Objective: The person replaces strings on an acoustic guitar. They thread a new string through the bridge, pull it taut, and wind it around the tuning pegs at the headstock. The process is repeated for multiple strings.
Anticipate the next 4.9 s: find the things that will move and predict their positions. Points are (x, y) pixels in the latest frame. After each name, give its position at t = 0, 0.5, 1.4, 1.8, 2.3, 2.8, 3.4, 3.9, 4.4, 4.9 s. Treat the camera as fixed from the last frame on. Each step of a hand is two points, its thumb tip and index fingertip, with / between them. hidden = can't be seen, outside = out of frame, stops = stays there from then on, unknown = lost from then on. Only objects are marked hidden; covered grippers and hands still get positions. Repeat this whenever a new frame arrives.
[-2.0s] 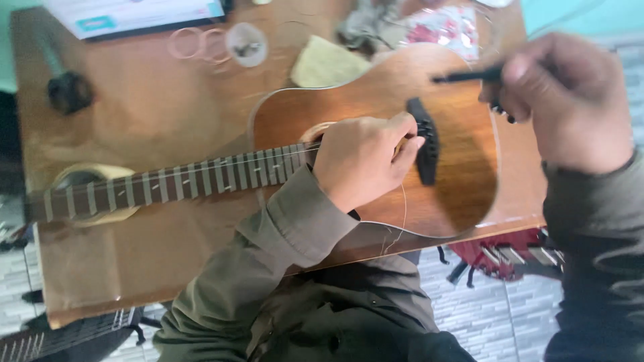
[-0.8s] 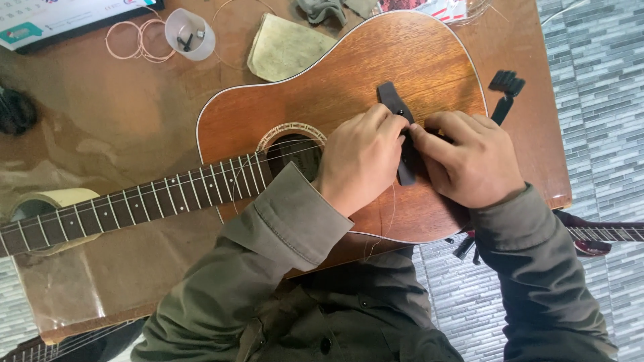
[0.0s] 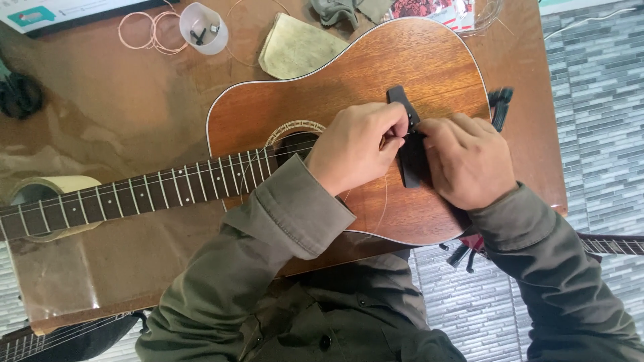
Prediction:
black string winder: (494, 121) (492, 119) (483, 127) (487, 159) (482, 153) (491, 136) (492, 137) (490, 137) stops
loose guitar string: (385, 206) (386, 210) (386, 212) (380, 214) (242, 176) (240, 169) (239, 171) (247, 174) stops
left hand: (398, 139)/(396, 135) (397, 146)/(401, 143) (398, 139)/(398, 137) (396, 146)/(398, 128) (394, 153)/(402, 120) (395, 149)/(396, 140) (394, 155)/(404, 127) (400, 162)/(395, 133) (397, 153)/(395, 133) (393, 154)/(396, 126)
right hand: (427, 139)/(418, 129) (424, 131)/(430, 135) (415, 131)/(415, 133) (419, 144)/(422, 140) (417, 139)/(415, 138) (422, 139)/(423, 129) (422, 131)/(415, 125) (416, 132)/(406, 124) (417, 131)/(403, 124) (412, 132)/(402, 123)

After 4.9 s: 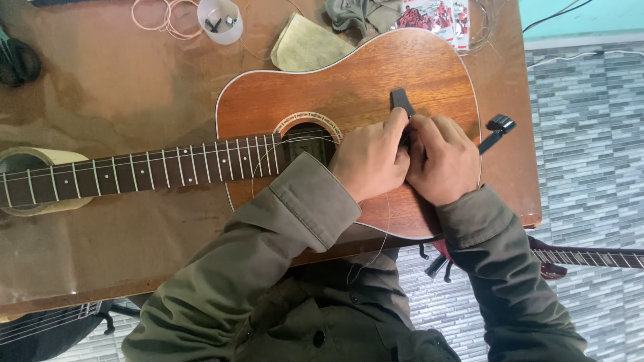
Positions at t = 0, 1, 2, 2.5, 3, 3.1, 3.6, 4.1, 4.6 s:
black string winder: (486, 144) (486, 146) (492, 111) (488, 109) (473, 105) (474, 105) (473, 115) (480, 119) (479, 115)
loose guitar string: (259, 161) (258, 154) (249, 147) (255, 144) (248, 148) (250, 148) (246, 149) (246, 154) (246, 147)
left hand: (397, 152)/(402, 126) (401, 137)/(395, 126) (400, 132)/(400, 133) (399, 131)/(401, 129) (392, 128)/(395, 131) stops
right hand: (416, 133)/(408, 123) (429, 150)/(430, 138) (430, 128)/(425, 137) (429, 132)/(434, 129) (426, 124)/(432, 137) (427, 124)/(433, 139) (408, 129)/(418, 129) (414, 130)/(424, 127) (408, 128)/(418, 136)

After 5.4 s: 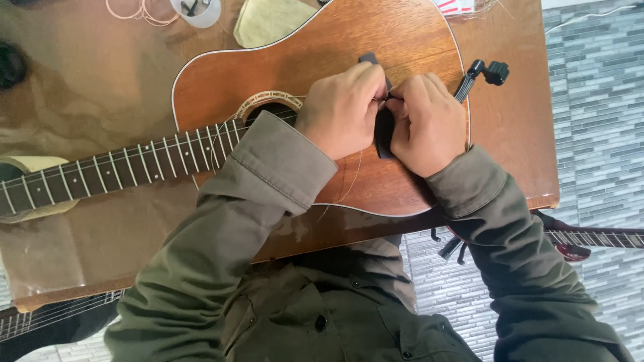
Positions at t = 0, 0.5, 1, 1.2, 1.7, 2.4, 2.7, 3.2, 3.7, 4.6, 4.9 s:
black string winder: (464, 88) (511, 23) (468, 45) (470, 54) (490, 84) stops
small green screwdriver: hidden hidden hidden hidden (306, 39) (306, 39) (306, 39) (309, 35) (463, 101) (408, 159) (404, 155)
loose guitar string: (215, 139) (220, 134) (214, 120) (214, 117) (234, 110) (233, 122) (215, 129) (205, 137) (207, 126) (215, 124) (214, 123)
left hand: (372, 102)/(373, 98) (390, 99)/(385, 105) (382, 96)/(383, 105) (391, 106)/(387, 105) (389, 126)/(384, 128) (389, 149)/(391, 152) (382, 142)/(385, 153) (380, 148)/(377, 154) (384, 144)/(377, 143) (384, 150)/(393, 127) (382, 146)/(393, 135)
right hand: (401, 102)/(403, 104) (483, 30)/(464, 18) (438, 58)/(439, 45) (439, 65)/(443, 50) (500, 124)/(501, 110) (476, 104)/(476, 88) (404, 10)/(411, 4) (318, 34)/(314, 29) (469, 114)/(447, 84) (414, 166)/(405, 164) (410, 161)/(409, 166)

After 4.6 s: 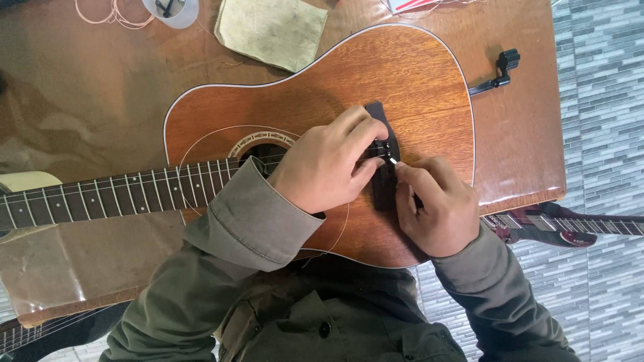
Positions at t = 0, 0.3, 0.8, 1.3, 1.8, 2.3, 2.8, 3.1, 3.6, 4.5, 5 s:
loose guitar string: (191, 147) (190, 145) (188, 147) (187, 144) (192, 160) (200, 159) (198, 153) (199, 154) (193, 150) (200, 153) (207, 143)
left hand: (374, 161)/(382, 139) (372, 158)/(383, 147) (367, 153)/(386, 148) (373, 150)/(377, 152) (383, 151)/(380, 142) (385, 151)/(379, 137) (374, 137)/(378, 138) (376, 137)/(376, 138) (368, 139)/(371, 142) (372, 142)/(375, 142) (367, 127)/(380, 138)
right hand: (407, 175)/(398, 174) (403, 169)/(402, 176) (406, 166)/(401, 164) (410, 160)/(407, 159) (399, 155)/(395, 163) (400, 153)/(396, 158) (401, 151)/(398, 152) (404, 147)/(402, 146) (408, 134)/(403, 143) (408, 138)/(401, 145) (471, 51)/(470, 47)

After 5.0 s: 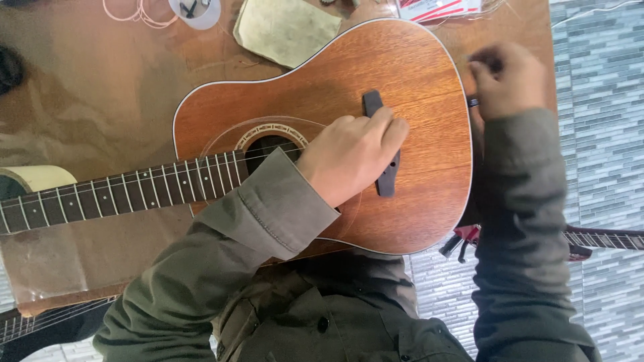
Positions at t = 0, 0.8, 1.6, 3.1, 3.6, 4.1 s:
loose guitar string: (223, 136) (228, 130) (362, 223) (346, 251) (342, 269) (366, 240)
left hand: (376, 128)/(389, 138) (381, 120)/(372, 119) (377, 126)/(363, 111) (328, 193)/(325, 190) (275, 239)/(281, 237) (324, 242)/(322, 203)
right hand: (475, 63)/(473, 60) (458, 50)/(453, 49) (389, 119)/(388, 93) (397, 130)/(383, 136) (387, 150)/(386, 151) (408, 142)/(403, 154)

